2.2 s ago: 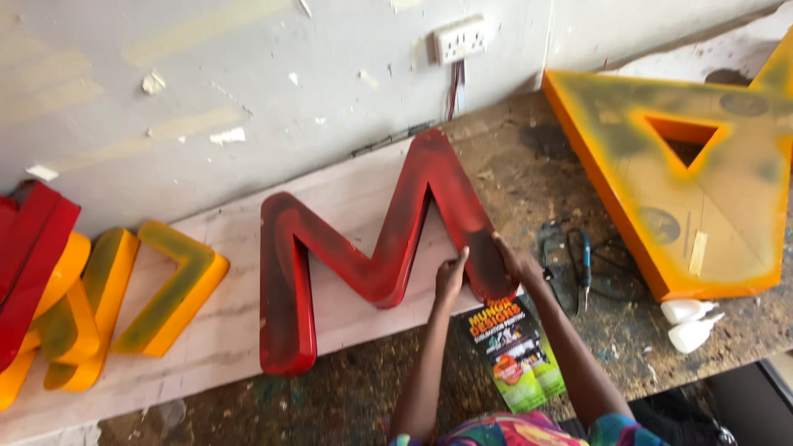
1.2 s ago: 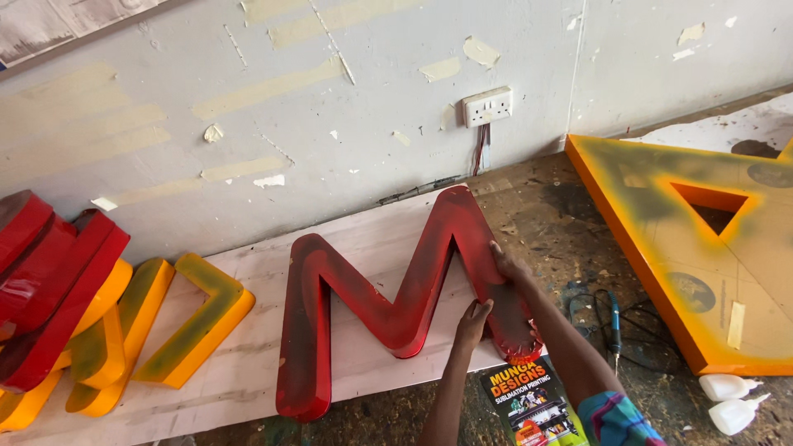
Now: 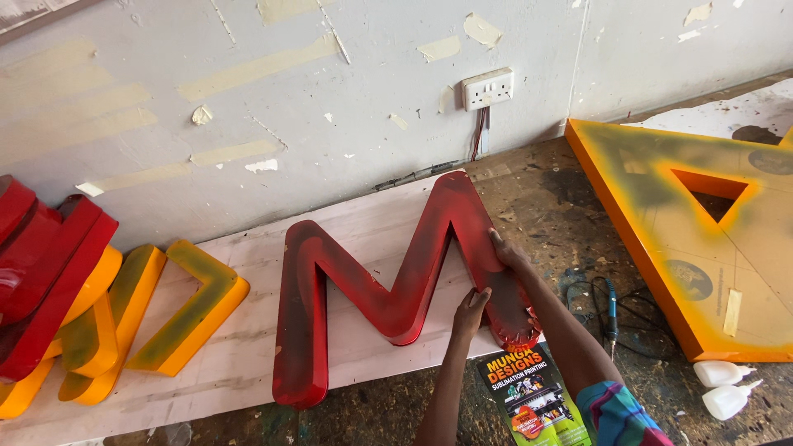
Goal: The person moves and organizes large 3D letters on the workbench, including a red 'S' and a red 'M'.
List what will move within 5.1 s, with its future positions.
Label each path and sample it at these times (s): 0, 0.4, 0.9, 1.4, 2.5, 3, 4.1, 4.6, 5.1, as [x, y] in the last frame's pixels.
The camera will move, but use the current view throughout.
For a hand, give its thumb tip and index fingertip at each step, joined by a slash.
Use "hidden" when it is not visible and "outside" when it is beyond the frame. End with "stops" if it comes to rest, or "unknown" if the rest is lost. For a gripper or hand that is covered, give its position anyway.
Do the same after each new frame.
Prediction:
large red 3D letter M: [400, 312] [399, 314] [399, 313] [400, 317] [395, 328] [396, 329] [393, 322] stops
left hand: [500, 275]/[477, 283] [499, 276]/[476, 284] [498, 274]/[477, 283] [488, 259]/[471, 276] [478, 315]/[479, 318] [371, 326]/[383, 336] [379, 322]/[386, 325] [379, 323]/[376, 316] [373, 324]/[374, 318]
right hand: [482, 223]/[494, 250] [483, 225]/[495, 253] [479, 222]/[492, 250] [479, 223]/[492, 245] [478, 237]/[504, 267] [457, 250]/[464, 253] [397, 305]/[408, 329] [397, 307]/[409, 325] [396, 302]/[405, 319]

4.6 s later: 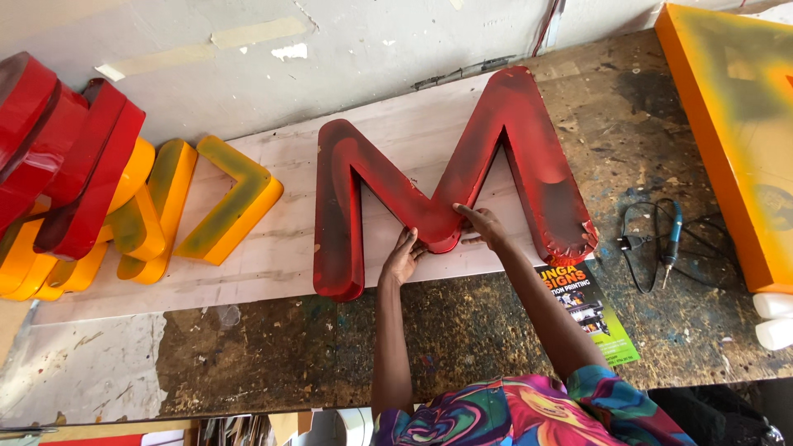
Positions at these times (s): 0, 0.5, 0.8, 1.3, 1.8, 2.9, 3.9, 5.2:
left hand: [423, 216]/[417, 211] [417, 216]/[415, 213] [424, 220]/[425, 224] [424, 219]/[426, 231] [429, 223]/[426, 226] [428, 225]/[425, 229] [425, 225]/[429, 230] [363, 320]/[366, 319]
right hand: [443, 201]/[452, 222] [442, 196]/[449, 216] [437, 215]/[450, 235] [440, 214]/[453, 237] [441, 220]/[453, 239] [442, 212]/[457, 228] [438, 218]/[450, 235] [406, 270]/[425, 277]

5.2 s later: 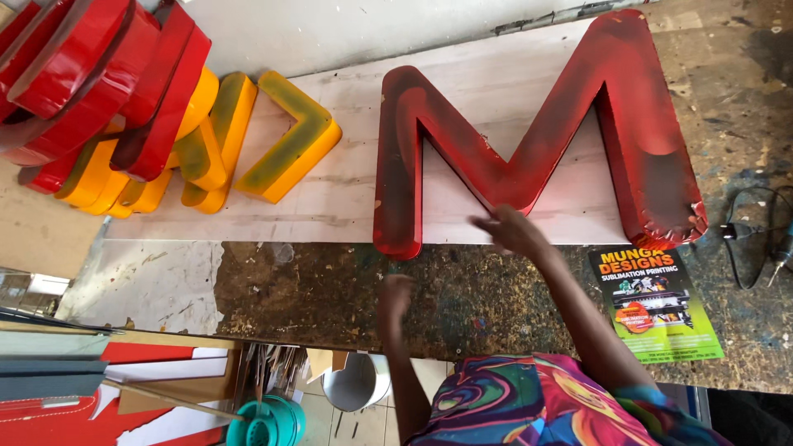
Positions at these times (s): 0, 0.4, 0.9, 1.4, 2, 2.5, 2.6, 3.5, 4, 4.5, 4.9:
large red 3D letter M: [511, 183] [509, 186] [509, 188] [509, 187] [511, 187] [509, 186] [510, 186] [507, 190] [520, 191] [520, 170] [554, 148]
left hand: [413, 274]/[415, 273] [385, 206]/[386, 222] [385, 222]/[385, 236] [390, 230]/[383, 246] [385, 240]/[393, 260] [372, 234]/[388, 251] [378, 236]/[390, 256] [404, 221]/[389, 238] [400, 237]/[392, 253] [428, 280]/[427, 277] [504, 267]/[499, 275]
right hand: [467, 228]/[484, 239] [388, 221]/[402, 236] [396, 230]/[407, 246] [398, 230]/[415, 230] [404, 228]/[418, 232] [404, 226]/[418, 236] [405, 227]/[419, 236] [516, 218]/[511, 225] [521, 192]/[523, 202] [533, 166]/[520, 178] [580, 140]/[618, 161]

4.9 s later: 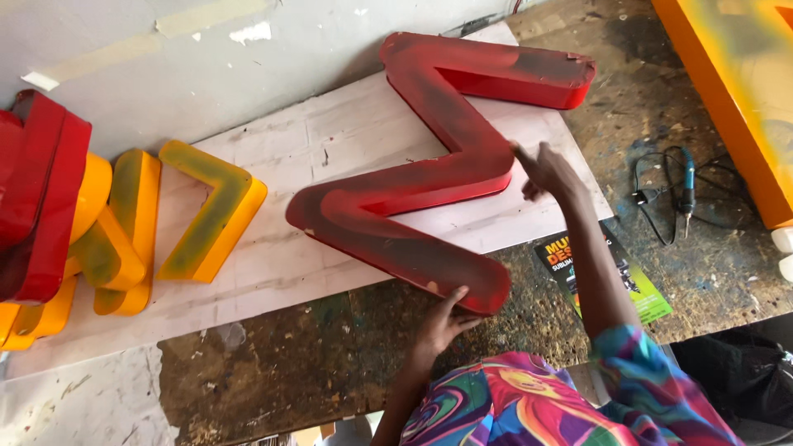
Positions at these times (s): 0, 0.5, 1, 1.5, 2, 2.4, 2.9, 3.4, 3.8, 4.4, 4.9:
large red 3D letter M: [478, 161] [517, 125] [521, 128] [521, 128] [526, 125] [522, 128] [517, 132] [521, 131] [518, 130] [521, 120] [519, 121]
left hand: [467, 286]/[464, 292] [553, 262]/[560, 269] [456, 252]/[462, 252] [331, 232]/[353, 237] [358, 186]/[348, 212] [353, 197]/[348, 222] [336, 206]/[360, 220] [341, 201]/[343, 226] [336, 217]/[350, 241] [459, 267]/[461, 257] [439, 250]/[444, 248]
right hand: [499, 150]/[535, 159] [585, 213]/[572, 252] [580, 218]/[576, 257] [586, 216]/[575, 248] [581, 219]/[575, 248] [587, 218]/[579, 244] [590, 228]/[574, 240] [585, 234]/[583, 255] [584, 239]/[579, 259] [588, 227]/[582, 246] [591, 226]/[589, 257]

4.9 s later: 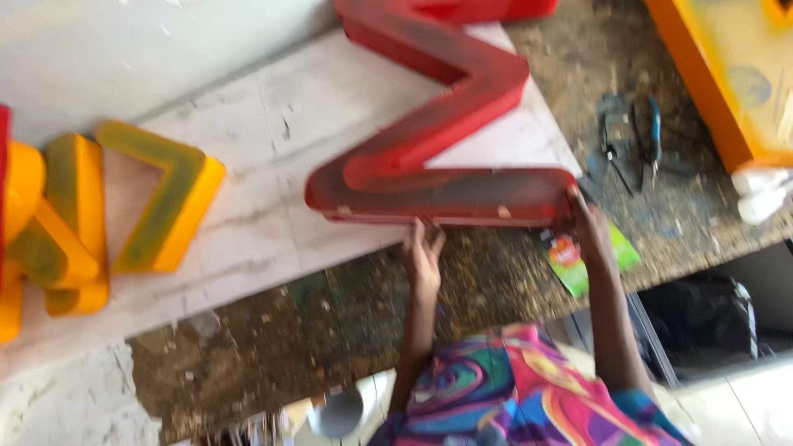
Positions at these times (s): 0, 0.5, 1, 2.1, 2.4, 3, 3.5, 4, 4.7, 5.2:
large red 3D letter M: [493, 74] [494, 70] [495, 70] [495, 70] [497, 71] [496, 71] [502, 67] [500, 75] [443, 60] [444, 57]
left hand: [417, 218]/[421, 216] [434, 213]/[446, 220] [439, 209]/[444, 222] [436, 207]/[443, 220] [437, 208]/[444, 222] [392, 218]/[392, 230] [323, 167]/[313, 175] [349, 221]/[342, 228] [378, 236]/[373, 243] [387, 243]/[389, 239]
right hand: [568, 184]/[566, 215] [569, 181]/[559, 204] [571, 181]/[562, 204] [571, 182]/[560, 210] [572, 184]/[555, 208] [573, 186]/[550, 214] [542, 200]/[560, 210] [595, 182]/[600, 173] [563, 65]/[570, 84] [570, 103]/[592, 116]

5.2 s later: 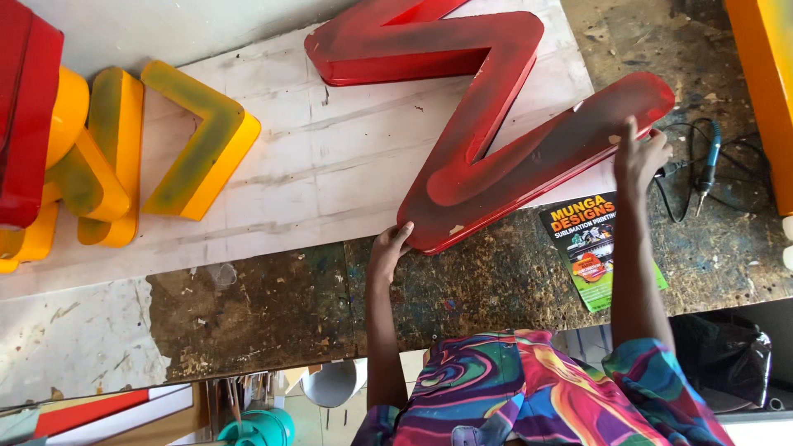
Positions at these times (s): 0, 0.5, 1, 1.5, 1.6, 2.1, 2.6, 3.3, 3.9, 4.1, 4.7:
large red 3D letter M: [508, 40] [516, 37] [513, 41] [511, 43] [514, 41] [513, 42] [515, 41] [514, 43] [522, 42] [525, 43] [519, 54]
left hand: [415, 223]/[416, 220] [424, 223]/[415, 214] [443, 172]/[431, 187] [424, 173]/[421, 176] [425, 172]/[422, 173] [422, 183]/[415, 205] [419, 182]/[415, 207] [420, 183]/[416, 197] [422, 190]/[415, 221] [424, 193]/[416, 211] [417, 212]/[421, 175]
right hand: [633, 108]/[652, 126] [506, 192]/[513, 201] [506, 191]/[514, 198] [473, 213]/[478, 211] [473, 216]/[472, 218] [470, 218]/[477, 216] [502, 222]/[500, 215] [477, 214]/[476, 228] [478, 209]/[480, 223] [476, 212]/[480, 223] [470, 220]/[477, 225]

